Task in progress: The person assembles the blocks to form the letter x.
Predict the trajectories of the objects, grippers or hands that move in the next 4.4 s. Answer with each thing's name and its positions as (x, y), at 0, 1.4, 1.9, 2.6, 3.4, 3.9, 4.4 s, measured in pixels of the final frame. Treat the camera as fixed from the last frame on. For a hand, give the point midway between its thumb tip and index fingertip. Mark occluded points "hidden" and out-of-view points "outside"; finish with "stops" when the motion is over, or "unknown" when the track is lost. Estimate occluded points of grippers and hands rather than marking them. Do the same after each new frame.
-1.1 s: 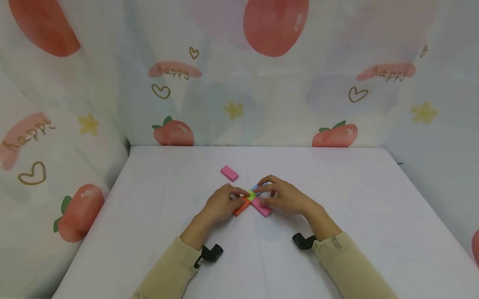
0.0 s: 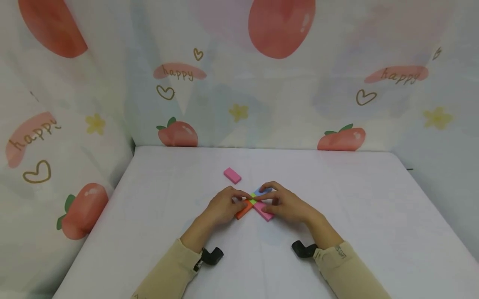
left hand: (258, 201) (258, 201) (255, 199) (247, 191) (241, 178) stops

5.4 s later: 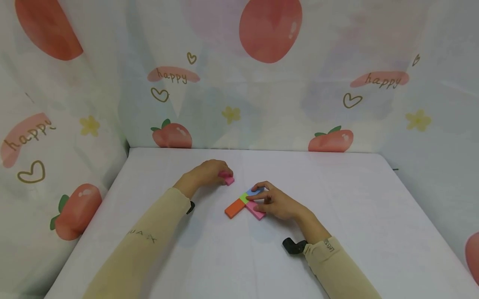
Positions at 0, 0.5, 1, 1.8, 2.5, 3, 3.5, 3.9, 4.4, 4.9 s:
pink rectangular block: (226, 177) (226, 179) (226, 180) (229, 182) (232, 184) (234, 186) (235, 188) stops
left hand: (238, 180) (237, 181) (237, 182) (240, 184) (244, 188) (245, 190) (246, 191) (248, 193) (248, 193) (246, 188)

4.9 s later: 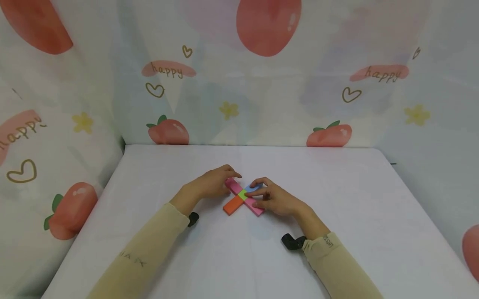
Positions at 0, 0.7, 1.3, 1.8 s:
left hand: (244, 185) (246, 193) stops

